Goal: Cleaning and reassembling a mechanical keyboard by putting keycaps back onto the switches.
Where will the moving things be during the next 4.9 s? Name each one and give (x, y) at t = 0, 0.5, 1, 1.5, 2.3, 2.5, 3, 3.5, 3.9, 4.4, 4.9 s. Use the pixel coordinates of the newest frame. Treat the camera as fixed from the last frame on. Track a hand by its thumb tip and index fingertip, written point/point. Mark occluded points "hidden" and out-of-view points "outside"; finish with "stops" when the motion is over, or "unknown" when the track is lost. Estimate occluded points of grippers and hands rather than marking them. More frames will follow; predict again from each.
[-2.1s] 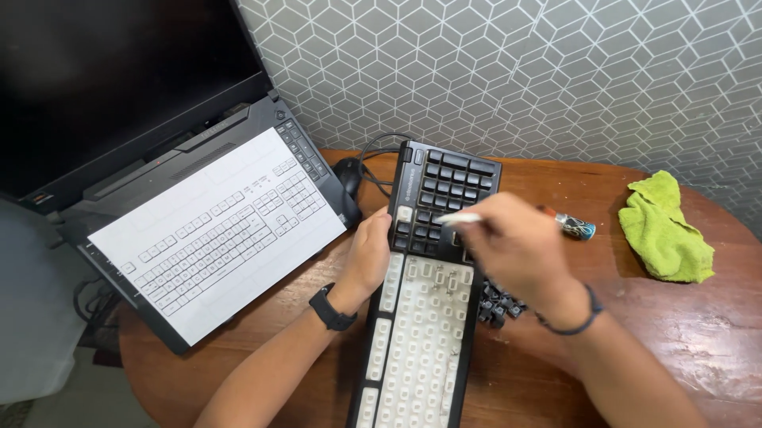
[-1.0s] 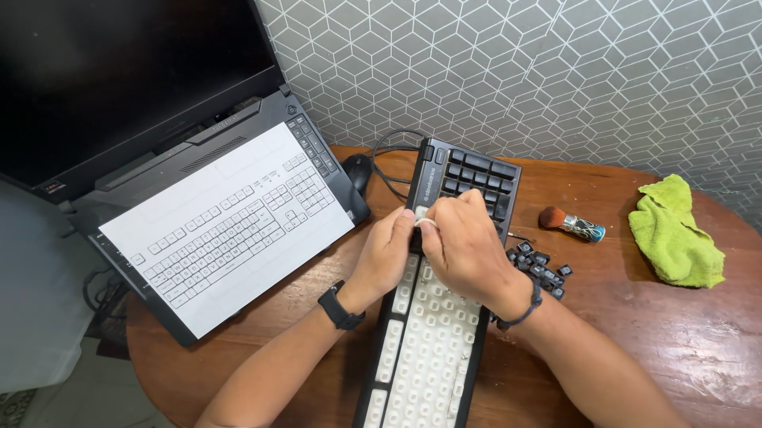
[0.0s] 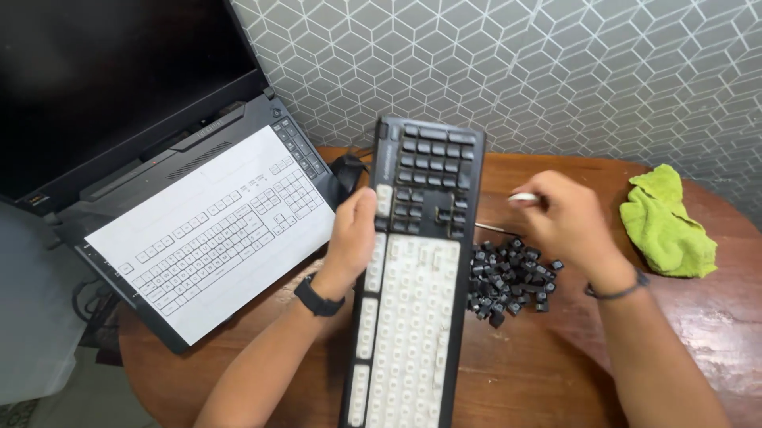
black keyboard with white switch plate: (412, 273) (411, 245) (408, 245) (412, 248) (427, 258) (428, 254) (431, 255) (432, 252) (435, 251) (416, 232) (417, 233)
white keycap puller: (523, 197) (515, 197) (509, 198) (503, 198) (408, 183) (408, 181) (417, 187) (423, 191) (469, 172) (516, 204) hidden
black keycap: (381, 224) (388, 182) (388, 180) (388, 182) hidden hidden hidden hidden (453, 176) hidden hidden
left hand: (370, 194)/(378, 216) (381, 148)/(402, 164) (380, 146)/(402, 161) (379, 148)/(404, 166) (397, 156)/(409, 182) (395, 152)/(409, 180) (403, 152)/(422, 177) (409, 155)/(423, 179) (399, 154)/(423, 171) (376, 139)/(397, 162) (375, 140)/(398, 163)
right hand: (520, 197)/(521, 194) (472, 232)/(466, 216) (467, 235)/(459, 221) (504, 202)/(504, 194) (405, 191)/(409, 183) (405, 189)/(409, 180) (416, 192)/(421, 185) (415, 191)/(431, 195) (456, 167)/(485, 179) (516, 211)/(527, 206) (496, 227)/(484, 209)

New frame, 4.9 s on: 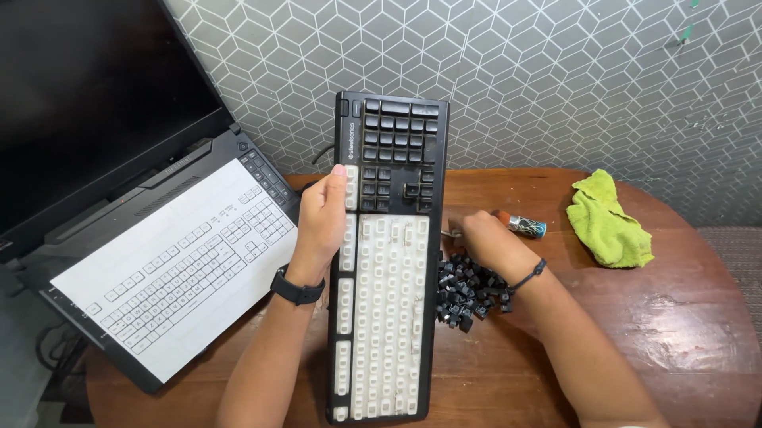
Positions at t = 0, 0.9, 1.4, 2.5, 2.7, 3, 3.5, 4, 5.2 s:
black keyboard with white switch plate: (385, 254) (384, 256) (385, 255) (382, 255) (382, 256) (383, 254) (381, 252) (380, 251) (394, 276)
white keycap puller: hidden hidden hidden hidden hidden hidden (457, 235) (449, 248) (378, 185)
left hand: (337, 169)/(362, 189) (335, 170)/(362, 187) (337, 169)/(362, 187) (336, 168)/(359, 190) (336, 169)/(360, 186) (337, 168)/(362, 184) (335, 167)/(359, 185) (333, 167)/(356, 186) (355, 178)/(370, 192)
right hand: (462, 241)/(449, 225) (457, 238)/(453, 229) (458, 236)/(453, 229) (456, 240)/(456, 234) (460, 234)/(454, 226) (461, 235)/(457, 231) (461, 240)/(456, 236) (454, 252)/(448, 247) (384, 184)/(386, 174)

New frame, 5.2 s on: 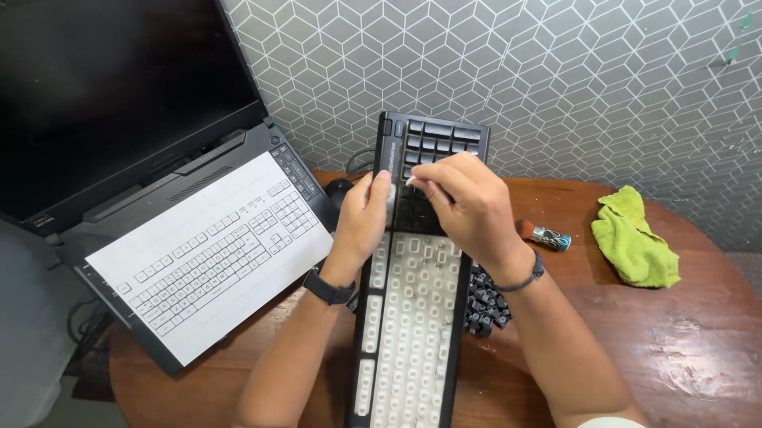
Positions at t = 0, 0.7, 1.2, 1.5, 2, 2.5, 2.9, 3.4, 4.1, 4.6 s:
black keyboard with white switch plate: (414, 273) (419, 276) (426, 276) (429, 274) (438, 273) (424, 271) stops
white keycap puller: (411, 181) (408, 188) (406, 192) (415, 192) (446, 182) (506, 166) (496, 190) (486, 212) (479, 220) (473, 226)
left hand: (384, 174)/(396, 189) (398, 178)/(404, 189) (392, 176)/(401, 185) (399, 176)/(404, 180) (404, 177)/(411, 181) (393, 177)/(398, 190) (397, 179)/(394, 187) stops
right hand: (417, 181)/(420, 170) (411, 194)/(408, 186) (406, 192)/(411, 191) (417, 188)/(420, 189) (445, 175)/(453, 180) (510, 167)/(508, 167) (500, 185)/(495, 177) (487, 210)/(480, 209) (441, 231)/(445, 211) (451, 229)/(456, 215)

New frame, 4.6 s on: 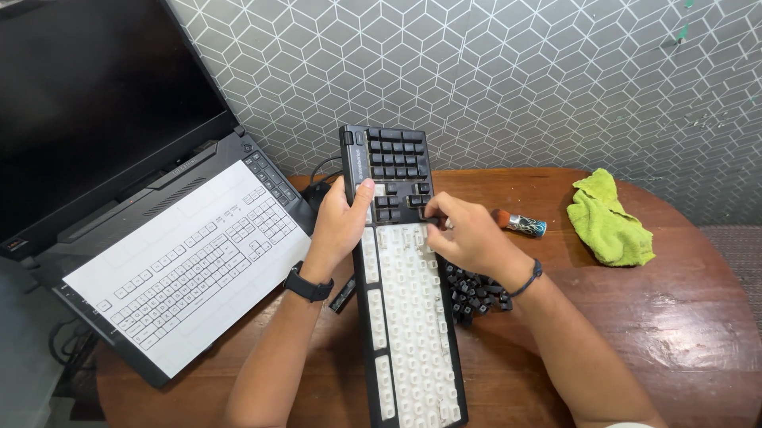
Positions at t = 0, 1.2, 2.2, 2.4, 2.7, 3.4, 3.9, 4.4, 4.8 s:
black keyboard with white switch plate: (401, 267) (403, 269) (407, 278) (408, 279) (407, 280) (413, 281) (381, 265) stops
white keycap puller: (449, 222) (417, 189) (399, 195) (399, 198) (404, 199) (426, 183) (452, 232) hidden hidden
black keycap: (391, 188) (392, 191) hidden hidden hidden (418, 194) hidden hidden hidden
left hand: (369, 181)/(369, 186) (375, 185)/(377, 181) (386, 194)/(383, 188) (387, 196)/(384, 189) (388, 197)/(385, 190) (393, 199)/(387, 190) (357, 183)/(354, 177) stops
right hand: (428, 227)/(432, 213) (415, 193)/(419, 181) (395, 200)/(396, 190) (400, 199)/(402, 191) (403, 195)/(407, 192) (430, 179)/(434, 180) (452, 235)/(459, 229) (453, 245)/(458, 240) (463, 243)/(457, 240)

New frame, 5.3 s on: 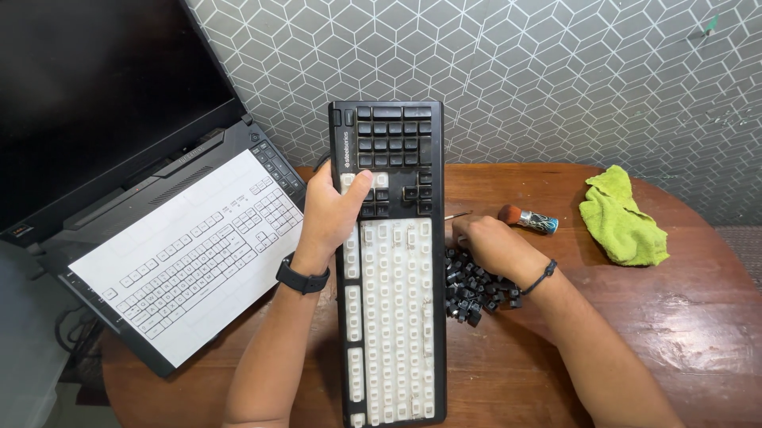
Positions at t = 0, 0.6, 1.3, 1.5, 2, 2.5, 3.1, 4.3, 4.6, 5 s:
black keyboard with white switch plate: (391, 259) (391, 259) (391, 258) (392, 258) (392, 261) (390, 257) (356, 245) (411, 263) (421, 274) (428, 279)
white keycap puller: hidden hidden hidden hidden hidden hidden hidden (468, 197) (442, 207) (424, 210)
black keycap: (369, 195) (370, 195) (369, 194) (369, 194) (371, 197) (368, 193) (324, 184) (388, 201) (402, 213) (411, 216)
left hand: (367, 174)/(365, 170) (369, 174)/(367, 169) (368, 173)/(366, 166) (368, 173)/(366, 168) (370, 175)/(370, 169) (367, 170)/(364, 162) (322, 160)/(321, 146) (378, 177)/(378, 165) (394, 189)/(391, 174) (400, 201)/(395, 175)
right hand: (461, 241)/(458, 238) (464, 241)/(456, 231) (466, 242)/(460, 238) (467, 243)/(462, 240) (465, 243)/(460, 234) (462, 233)/(459, 221) (447, 233)/(437, 224) (462, 199)/(466, 191) (436, 214)/(439, 198) (434, 203)/(428, 197)

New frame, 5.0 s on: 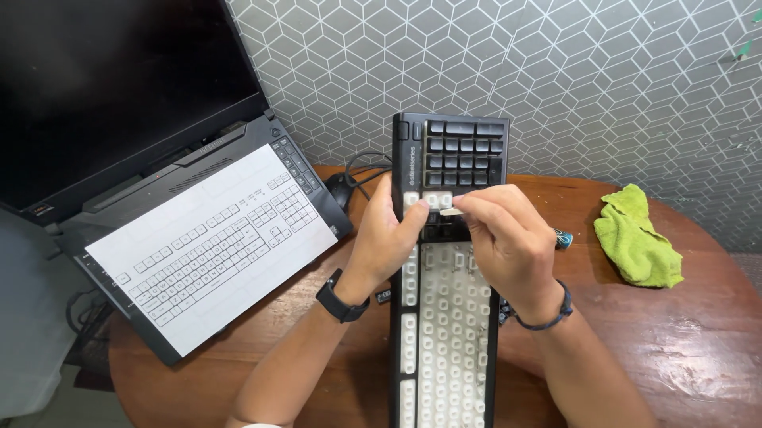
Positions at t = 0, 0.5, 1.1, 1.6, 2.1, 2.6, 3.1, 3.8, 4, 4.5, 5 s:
black keyboard with white switch plate: (446, 282) (445, 281) (442, 286) (445, 288) (453, 291) (397, 255) (402, 256) (393, 253) stops
white keycap puller: (451, 212) (438, 215) (440, 220) (442, 223) (473, 206) (487, 217) (471, 225) (486, 229) (490, 230) (502, 234) (491, 234)
black keycap: (433, 218) (433, 221) hidden hidden (460, 215) hidden hidden hidden hidden hidden hidden
left hand: (424, 202)/(420, 176) (412, 195)/(419, 179) (409, 197)/(413, 187) (425, 197)/(420, 184) (433, 200)/(427, 191) (366, 159)/(368, 163) (371, 163)/(374, 163) (363, 161)/(366, 166) stops
right hand: (461, 205)/(457, 198) (450, 217)/(443, 199) (431, 221)/(427, 213) (441, 214)/(449, 217) (476, 201)/(483, 204) (482, 221)/(490, 212) (476, 227)/(465, 217) (503, 234)/(496, 236) (493, 242)/(495, 245) (491, 242)/(498, 229) (500, 244)/(492, 234)

